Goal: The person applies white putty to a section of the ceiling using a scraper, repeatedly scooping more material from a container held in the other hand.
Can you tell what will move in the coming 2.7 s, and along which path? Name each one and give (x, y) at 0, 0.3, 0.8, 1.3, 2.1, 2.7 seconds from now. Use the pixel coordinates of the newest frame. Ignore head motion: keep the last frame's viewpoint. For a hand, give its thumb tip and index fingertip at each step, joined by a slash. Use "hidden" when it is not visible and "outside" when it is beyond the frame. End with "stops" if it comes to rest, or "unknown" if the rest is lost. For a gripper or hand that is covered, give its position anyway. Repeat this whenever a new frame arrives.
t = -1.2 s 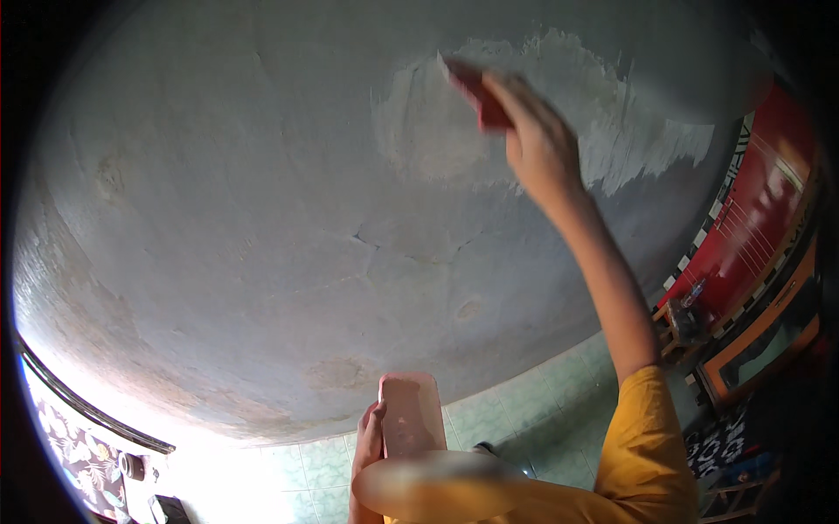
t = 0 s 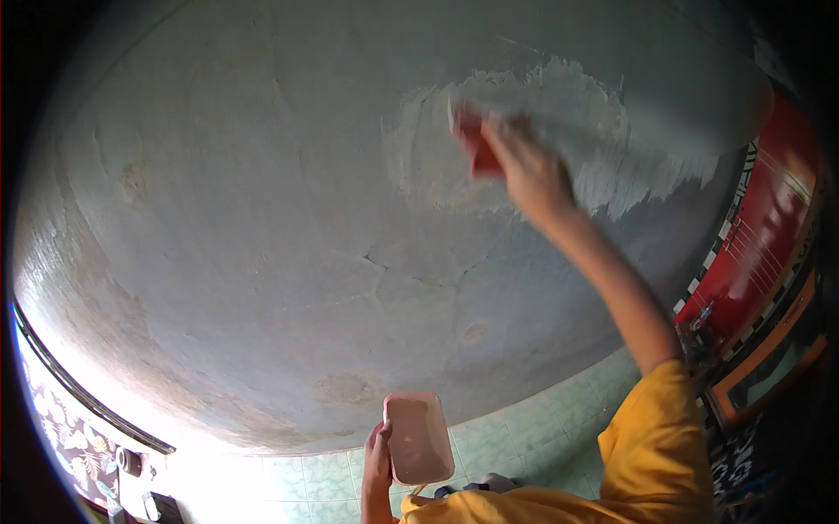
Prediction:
pink plastic putty container: (418, 438) (444, 424) (508, 413) (522, 427) (522, 426) (466, 424)
red plastic scraper: (482, 139) (504, 297) (558, 384) (565, 410) (565, 408) (488, 393)
left hand: (383, 419)/(396, 414) (408, 411)/(417, 405) (473, 401)/(469, 395) (484, 415)/(491, 410) (528, 408)/(485, 404) (444, 423)/(420, 420)
right hand: (511, 148)/(487, 121) (520, 315)/(512, 296) (564, 371)/(558, 370) (578, 409)/(565, 404) (566, 398)/(558, 383) (488, 401)/(490, 386)

